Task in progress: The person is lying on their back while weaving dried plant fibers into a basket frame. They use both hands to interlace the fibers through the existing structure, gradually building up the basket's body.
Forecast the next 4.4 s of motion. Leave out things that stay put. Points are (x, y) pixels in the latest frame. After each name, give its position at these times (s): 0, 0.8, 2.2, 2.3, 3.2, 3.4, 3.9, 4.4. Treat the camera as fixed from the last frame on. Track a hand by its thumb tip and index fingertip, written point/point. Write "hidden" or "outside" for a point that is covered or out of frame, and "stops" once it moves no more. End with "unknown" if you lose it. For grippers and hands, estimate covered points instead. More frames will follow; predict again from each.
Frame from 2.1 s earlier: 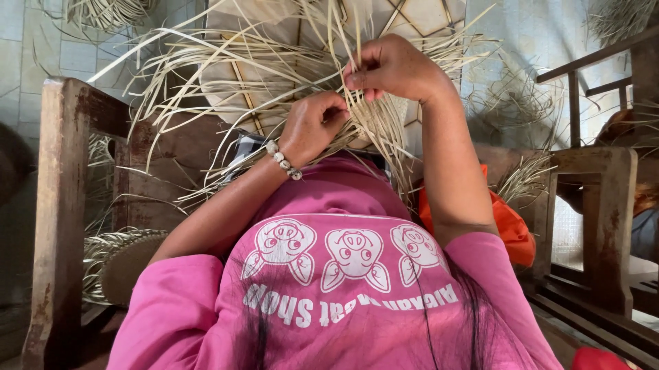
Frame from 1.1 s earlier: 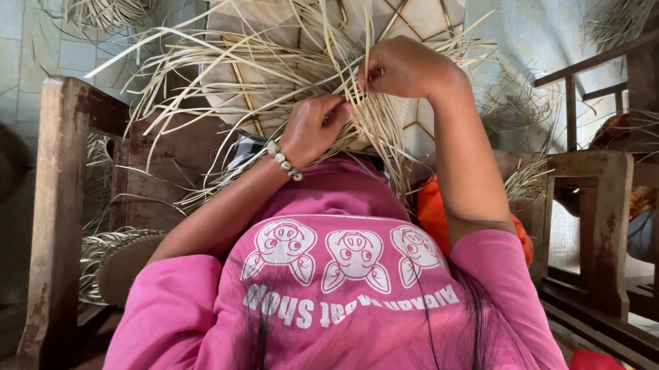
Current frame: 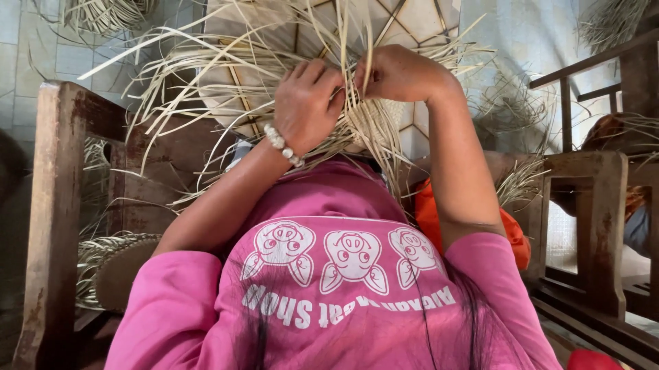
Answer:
partly woven straw basket with loose fiber ends: (369, 113) (381, 112) (382, 114) (381, 114) (384, 115) (384, 116) (378, 114) (385, 119)
left hand: (344, 89)/(339, 88) (365, 123)/(366, 99) (352, 116)/(358, 108) (348, 119)/(348, 118) (377, 113)/(367, 87) (376, 116)/(366, 88) (351, 112)/(341, 107) (349, 125)/(343, 131)
right hand: (369, 94)/(362, 97) (365, 72)/(366, 75) (360, 96)/(373, 99) (363, 92)/(375, 96) (359, 78)/(365, 78) (356, 67)/(361, 70) (378, 67)/(392, 58) (401, 89)/(408, 78)

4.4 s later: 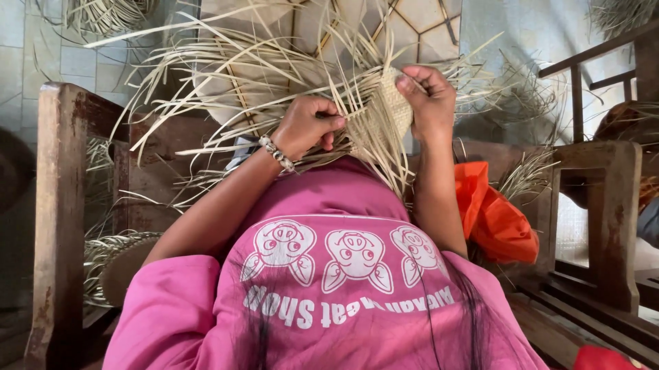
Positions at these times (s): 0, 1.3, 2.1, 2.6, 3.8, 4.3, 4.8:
partly woven straw basket with loose fiber ends: (383, 113) (381, 118) (376, 129) (376, 130) (371, 131) stops
right hand: (398, 81)/(406, 70) (403, 81)/(409, 71) (364, 109)/(355, 90) (362, 106)/(363, 112) (355, 111)/(360, 110) (344, 115)/(347, 112) (337, 118)/(344, 115)

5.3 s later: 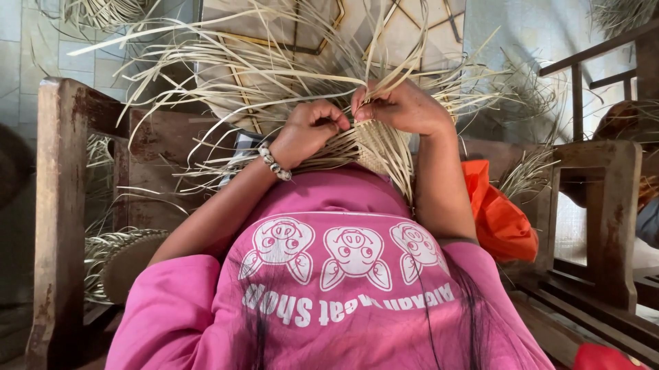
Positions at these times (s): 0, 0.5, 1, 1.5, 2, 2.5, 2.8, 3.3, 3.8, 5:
partly woven straw basket with loose fiber ends: (377, 132) (377, 132) (378, 127) (378, 125) (377, 129) (377, 129) (384, 122) (384, 121) (380, 129) (388, 120)
left hand: (341, 124)/(348, 122) (353, 121)/(353, 121) (346, 120)/(344, 123) (352, 118)/(348, 119) (354, 119)/(351, 119) (356, 115)/(358, 114) (353, 110)/(359, 111) (359, 115)/(359, 112) (360, 118)/(359, 117) (359, 109)/(363, 115)
right hand: (353, 119)/(353, 111) (347, 119)/(347, 112) (370, 100)/(365, 91) (367, 88)/(372, 85) (350, 100)/(349, 96) (361, 98)/(363, 103) (359, 132)/(364, 134) (363, 131)/(372, 131) (370, 88)/(368, 92) (389, 139)/(401, 132)

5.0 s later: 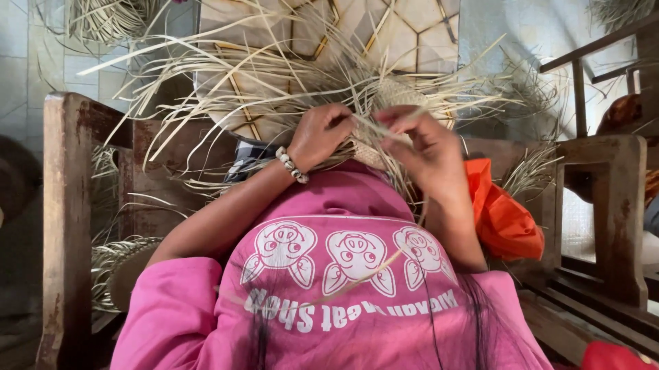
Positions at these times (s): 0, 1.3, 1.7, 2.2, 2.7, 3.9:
left hand: (351, 115)/(355, 121) (361, 123)/(354, 119) (363, 122)/(360, 121) (362, 122)/(357, 129) (362, 124)/(361, 125) (355, 116)/(357, 119)
right hand: (379, 144)/(391, 137) (357, 139)/(369, 137) (364, 98)/(359, 95) (365, 100)/(365, 79) (364, 107)/(365, 106) (354, 139)/(371, 140)

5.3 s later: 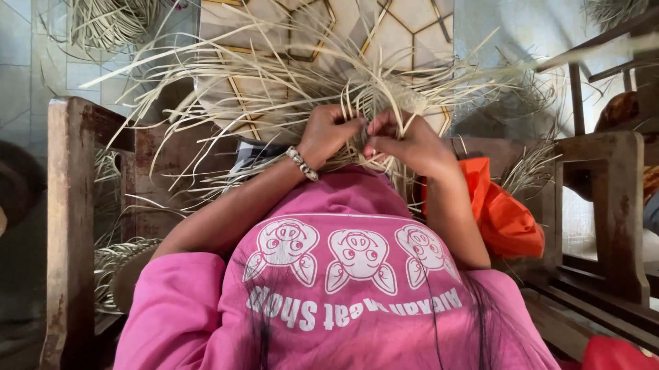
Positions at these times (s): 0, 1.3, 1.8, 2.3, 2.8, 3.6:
left hand: (357, 119)/(359, 118) (359, 122)/(361, 115) (362, 113)/(364, 112) (359, 105)/(364, 107) (357, 104)/(362, 109) (357, 110)/(357, 102)
right hand: (373, 140)/(370, 129) (358, 106)/(358, 104) (369, 146)/(369, 140) (360, 129)/(372, 126) (360, 126)/(376, 124) (364, 90)/(361, 99)

